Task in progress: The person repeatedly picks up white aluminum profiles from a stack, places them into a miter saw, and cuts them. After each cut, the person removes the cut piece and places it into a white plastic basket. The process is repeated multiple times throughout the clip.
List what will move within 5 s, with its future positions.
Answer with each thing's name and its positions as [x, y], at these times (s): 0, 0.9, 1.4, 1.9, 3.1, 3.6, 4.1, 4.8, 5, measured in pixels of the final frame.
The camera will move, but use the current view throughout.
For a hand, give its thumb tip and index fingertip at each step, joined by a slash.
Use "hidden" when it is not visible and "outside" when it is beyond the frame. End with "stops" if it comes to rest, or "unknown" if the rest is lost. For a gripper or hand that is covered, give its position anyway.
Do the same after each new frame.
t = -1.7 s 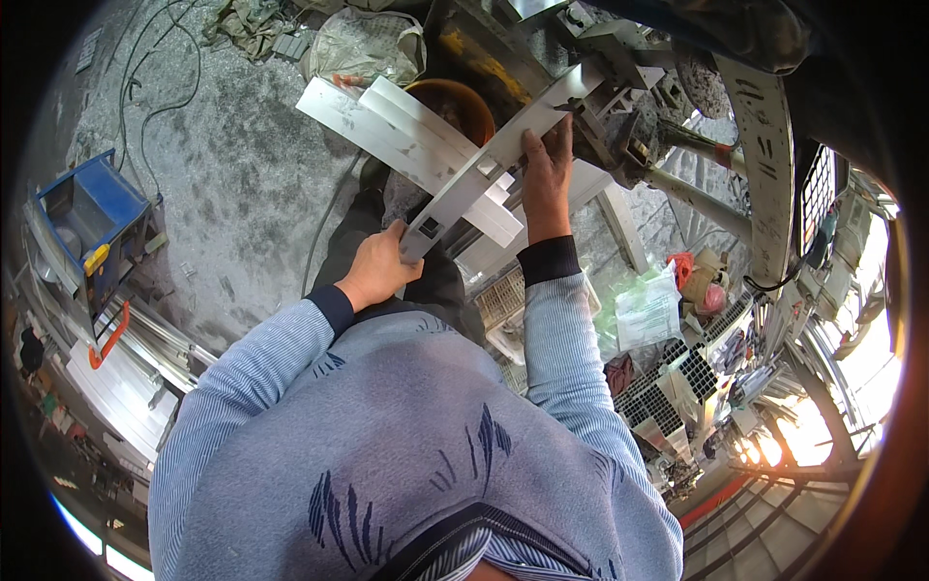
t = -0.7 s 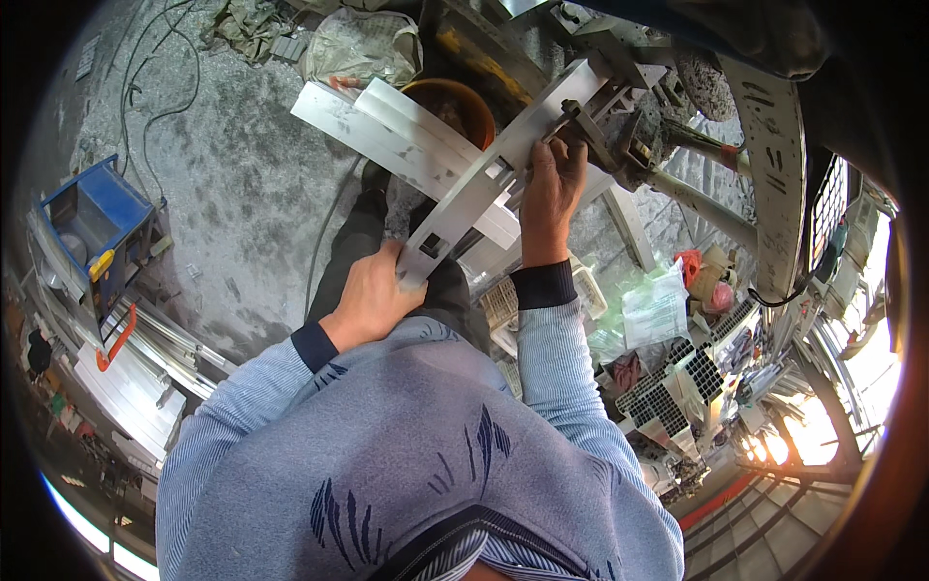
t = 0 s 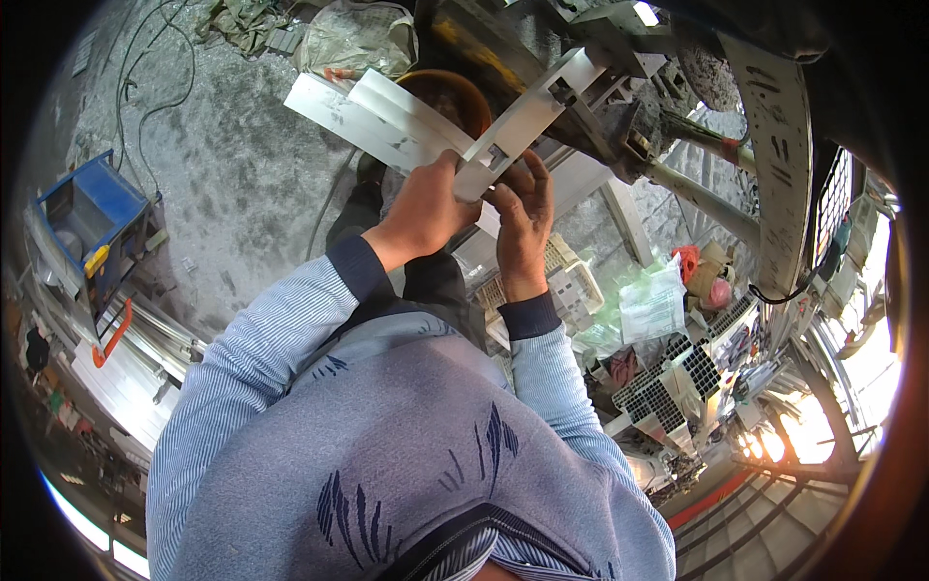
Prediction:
white aluminum profile: [528, 119] [526, 117] [530, 116] [529, 115] [532, 119] [523, 125] [525, 119] [489, 171] [644, 72]
left hand: [478, 201]/[460, 172] [482, 202]/[464, 165] [484, 200]/[467, 162] [480, 200]/[468, 163] [487, 199]/[471, 170] [469, 214]/[455, 186] [469, 212]/[457, 186] [357, 267]/[360, 221] [363, 234]/[363, 191]
right hand: [502, 187]/[527, 152] [622, 163]/[648, 141] [610, 171]/[640, 138] [528, 114]/[536, 102] [526, 91]/[522, 95] [507, 109]/[504, 113] [511, 111]/[499, 119] [362, 244]/[395, 194] [490, 103]/[618, 93]

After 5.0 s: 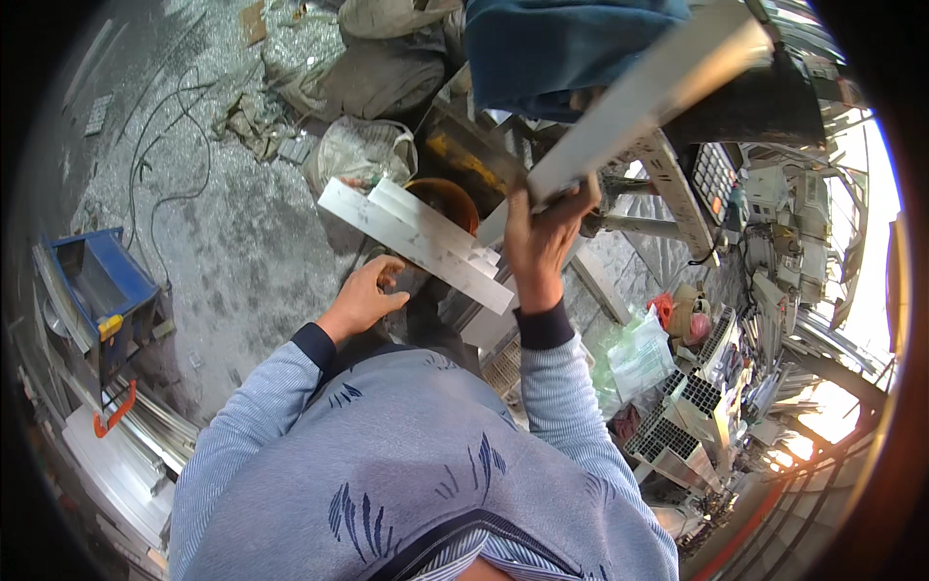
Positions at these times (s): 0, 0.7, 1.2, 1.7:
white aluminum profile: [581, 153] [527, 346] [525, 403] [533, 401]
left hand: [404, 299]/[400, 267] [440, 282]/[442, 264] [774, 128]/[796, 96] unknown
right hand: [504, 186]/[570, 167] [494, 388]/[518, 385] [511, 409]/[514, 403] [532, 399]/[520, 398]

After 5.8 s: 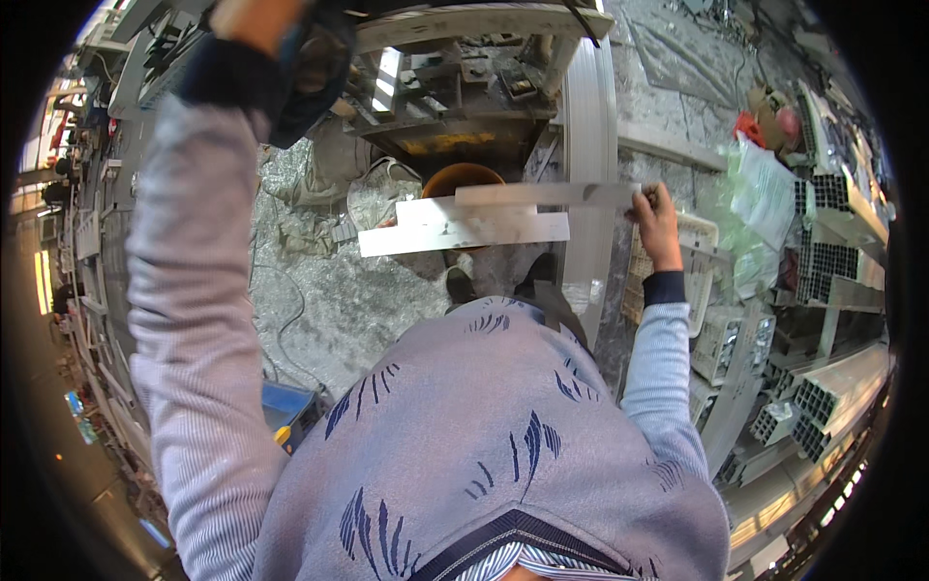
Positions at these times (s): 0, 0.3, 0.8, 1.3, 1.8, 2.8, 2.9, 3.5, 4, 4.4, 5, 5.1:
white aluminum profile: [549, 195] [498, 237] [460, 214] [461, 202] [466, 204] [456, 188] [456, 188] [455, 186] [458, 156] [454, 131] [452, 124] [451, 123]
right hand: [634, 193]/[638, 197] [604, 214]/[607, 210] [491, 175]/[492, 176] [464, 155]/[462, 153] [462, 146]/[462, 149] [457, 151]/[454, 143] [458, 151]/[454, 143] [458, 154]/[456, 147] [481, 157]/[476, 145] [573, 82]/[587, 65] [558, 61]/[562, 55] [557, 59]/[560, 56]

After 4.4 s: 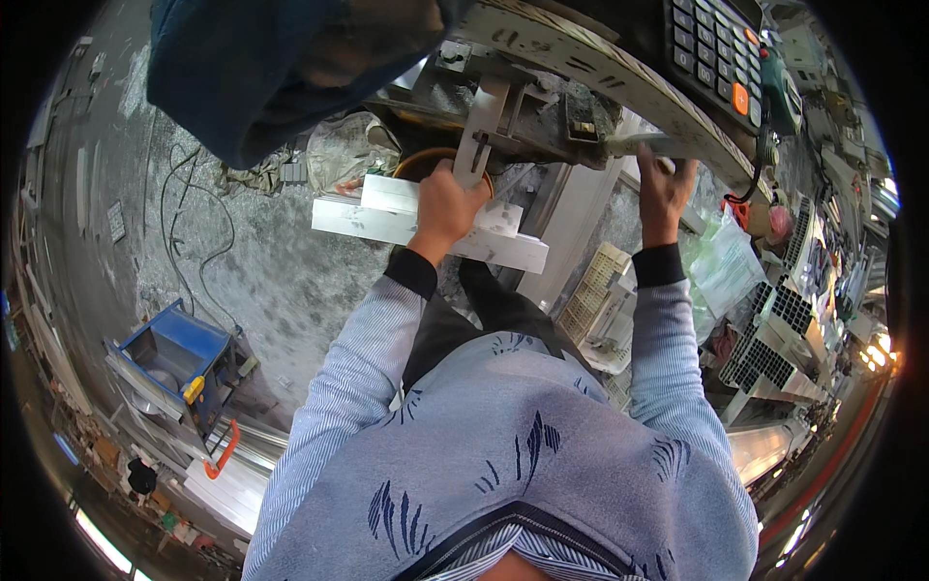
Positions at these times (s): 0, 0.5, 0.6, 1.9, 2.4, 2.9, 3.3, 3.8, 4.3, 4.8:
white aluminum profile: [478, 137] [477, 125] [477, 124] [459, 127] [472, 86] [464, 128] [473, 131] [483, 126] [490, 127] [492, 128]
left hand: [485, 183]/[466, 177] [482, 165]/[467, 161] [484, 166]/[468, 161] [464, 193]/[437, 160] [453, 181]/[433, 148] [467, 200]/[448, 155] [482, 196]/[462, 161] [487, 187]/[477, 169] [493, 187]/[481, 171] [499, 185]/[485, 166]
right hand: [639, 149]/[662, 138] [640, 122]/[646, 117] [639, 119]/[644, 117] [639, 112]/[659, 90] [647, 126]/[660, 99] [628, 149]/[649, 146] [575, 164]/[593, 129] [588, 169]/[591, 127] [554, 170]/[561, 138] [510, 119]/[475, 119]

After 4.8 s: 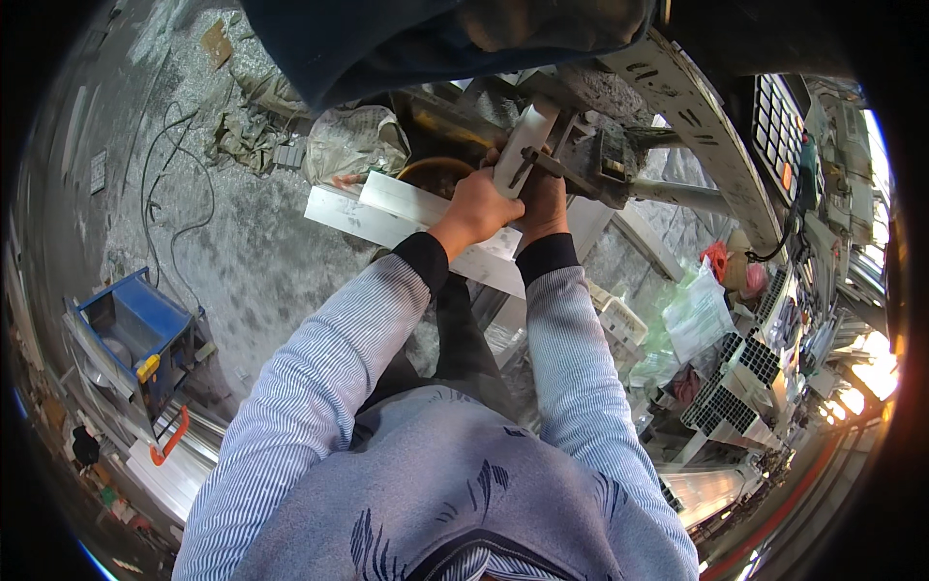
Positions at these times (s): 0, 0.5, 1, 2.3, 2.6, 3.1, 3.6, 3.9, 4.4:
white aluminum profile: [524, 148] [525, 149] [524, 151] [504, 188] [504, 187] [504, 184] [506, 185] stops
left hand: [521, 206]/[506, 185] [521, 202]/[505, 178] [523, 204]/[503, 182] [482, 273]/[467, 250] [482, 278]/[467, 254] [480, 279]/[468, 254] [483, 277]/[469, 254] [484, 277]/[468, 257] [500, 262]/[483, 236]
right hand: [544, 143]/[509, 136] [553, 130]/[506, 133] [556, 132]/[512, 135] [514, 197]/[473, 203] [538, 203]/[523, 197] [601, 191]/[624, 164] [602, 202]/[626, 163] [528, 205]/[549, 173] [501, 169]/[495, 159]

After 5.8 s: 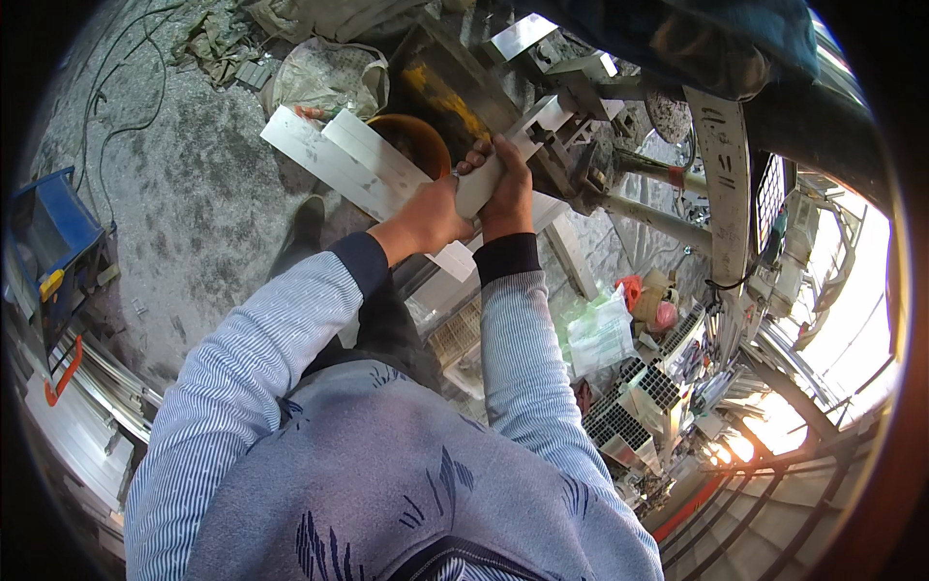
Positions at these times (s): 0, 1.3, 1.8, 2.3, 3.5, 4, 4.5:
white aluminum profile: [504, 157] outside [451, 209] [426, 213] [442, 180] stops
left hand: [467, 225]/[457, 196] [338, 251]/[339, 219] [348, 228]/[380, 197] [305, 254]/[295, 231] [381, 284]/[373, 269] [371, 288]/[359, 283] [374, 300]/[358, 287]
right hand: [497, 138]/[495, 143] [542, 78]/[604, 80] [459, 307]/[487, 279] [486, 245]/[509, 224] [478, 154]/[491, 134] [476, 152]/[477, 137] [478, 159]/[479, 144]

